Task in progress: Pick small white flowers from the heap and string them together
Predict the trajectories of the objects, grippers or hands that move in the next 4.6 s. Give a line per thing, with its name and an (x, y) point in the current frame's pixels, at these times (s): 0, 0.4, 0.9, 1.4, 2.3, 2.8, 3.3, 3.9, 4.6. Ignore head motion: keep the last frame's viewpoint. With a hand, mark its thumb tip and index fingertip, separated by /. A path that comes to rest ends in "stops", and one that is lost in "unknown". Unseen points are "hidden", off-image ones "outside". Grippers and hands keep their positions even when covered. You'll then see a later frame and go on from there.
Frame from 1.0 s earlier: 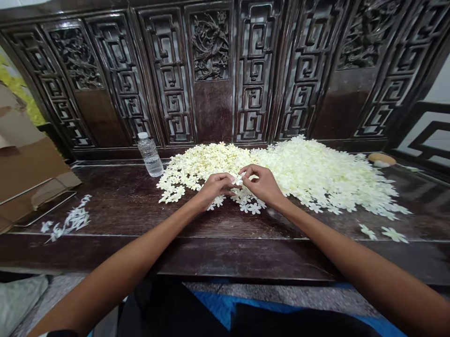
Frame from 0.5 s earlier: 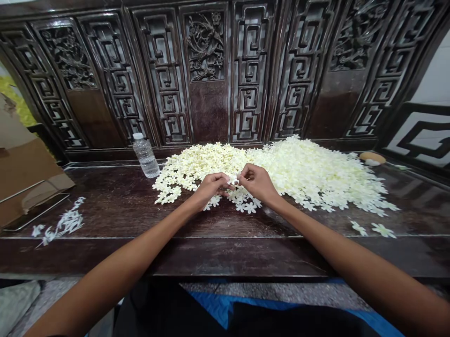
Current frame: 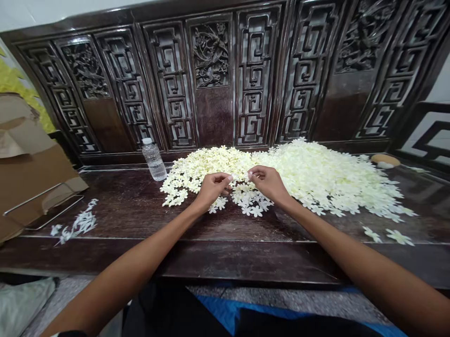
small white flower: (231, 179) (235, 182) (235, 181) (234, 182) (232, 181) (227, 180) (233, 181) (194, 185) hidden
left hand: (235, 177)/(233, 181) (237, 178)/(235, 185) (236, 178)/(233, 183) (236, 175)/(232, 184) (236, 177)/(230, 184) (232, 174)/(225, 184) (235, 176)/(232, 187) (192, 189)/(190, 186) (232, 180)/(229, 188)
right hand: (248, 175)/(246, 176) (239, 178)/(240, 183) (237, 179)/(241, 185) (236, 180)/(240, 187) (233, 183)/(232, 182) (241, 174)/(245, 178) (234, 185)/(238, 188) (273, 159)/(272, 149) (239, 181)/(238, 187)

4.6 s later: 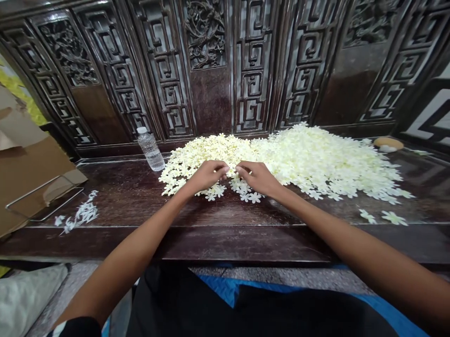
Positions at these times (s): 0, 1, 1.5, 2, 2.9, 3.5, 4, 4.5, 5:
small white flower: (232, 169) (235, 173) (236, 170) (235, 171) (237, 167) (237, 167) (238, 167) (242, 164) (242, 163)
left hand: (230, 167)/(227, 175) (234, 173)/(230, 180) (238, 170)/(230, 178) (239, 173)/(230, 180) (233, 171)/(236, 173) (233, 168)/(231, 172) (236, 169)/(234, 173) (242, 175)/(246, 158) (241, 172)/(247, 158)
right hand: (237, 168)/(237, 174) (237, 174)/(240, 179) (236, 171)/(235, 171) (239, 172)/(241, 174) (238, 165)/(240, 174) (236, 165)/(246, 176) (236, 164)/(247, 177) (239, 160)/(242, 172) (240, 159)/(243, 170)

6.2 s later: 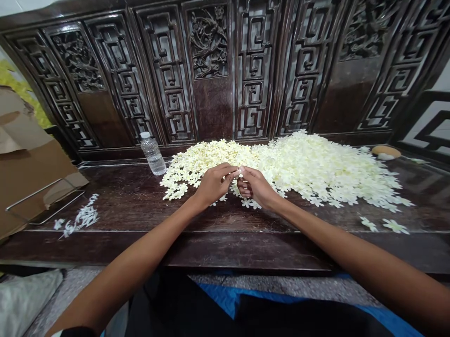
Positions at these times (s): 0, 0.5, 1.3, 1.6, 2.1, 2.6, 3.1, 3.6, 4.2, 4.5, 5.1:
left hand: (238, 174)/(243, 172) (238, 176)/(247, 171) (245, 177)/(243, 171) (248, 176)/(244, 172) (244, 178)/(238, 174) (245, 185)/(234, 180) (242, 173)/(245, 184) (240, 170)/(244, 181) (240, 171)/(245, 179) (240, 173)/(244, 180) (238, 176)/(232, 181)
right hand: (238, 167)/(239, 176) (236, 172)/(237, 176) (238, 169)/(245, 178) (239, 171)/(246, 178) (239, 173)/(245, 180) (237, 177)/(245, 186) (237, 173)/(242, 182) (237, 174)/(241, 181) (242, 177)/(243, 182) (247, 178)/(243, 182) (237, 177)/(241, 179)

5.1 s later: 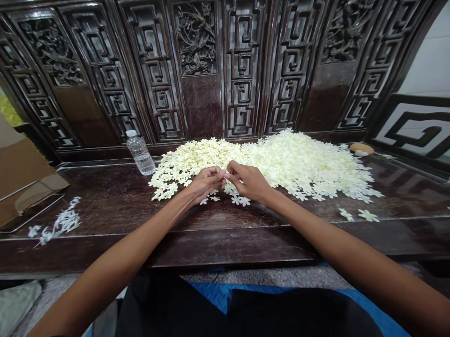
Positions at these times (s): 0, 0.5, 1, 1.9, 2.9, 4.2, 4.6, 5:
left hand: (227, 173)/(222, 179) (229, 167)/(229, 181) (228, 166)/(226, 180) (227, 173)/(221, 182) (231, 170)/(226, 178) (230, 167)/(226, 176) (225, 162)/(223, 172) (226, 166)/(227, 170)
right hand: (227, 174)/(231, 176) (226, 172)/(234, 180) (221, 176)/(225, 179) (226, 174)/(234, 182) (227, 169)/(232, 179) (228, 169)/(234, 177) (234, 162)/(235, 172) (230, 167)/(232, 173)

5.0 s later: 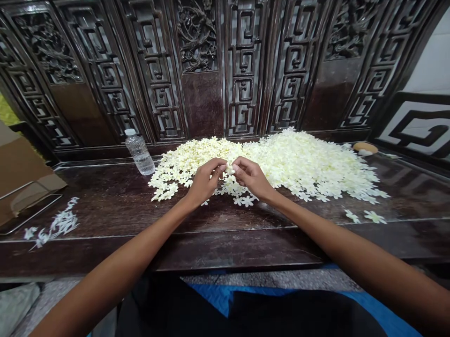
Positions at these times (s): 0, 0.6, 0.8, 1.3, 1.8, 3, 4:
left hand: (228, 166)/(229, 170) (229, 170)/(228, 171) (231, 170)/(232, 172) (238, 172)/(235, 172) (237, 169)/(233, 169) (234, 168)/(229, 171) (235, 172)/(228, 168)

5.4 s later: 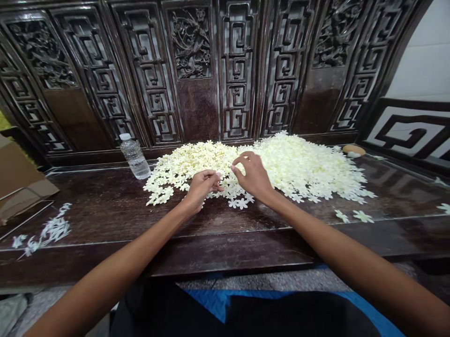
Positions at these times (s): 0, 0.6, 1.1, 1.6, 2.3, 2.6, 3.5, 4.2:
right hand: (230, 167)/(234, 169) (226, 171)/(230, 179) (226, 172)/(233, 180) (224, 173)/(231, 178) stops

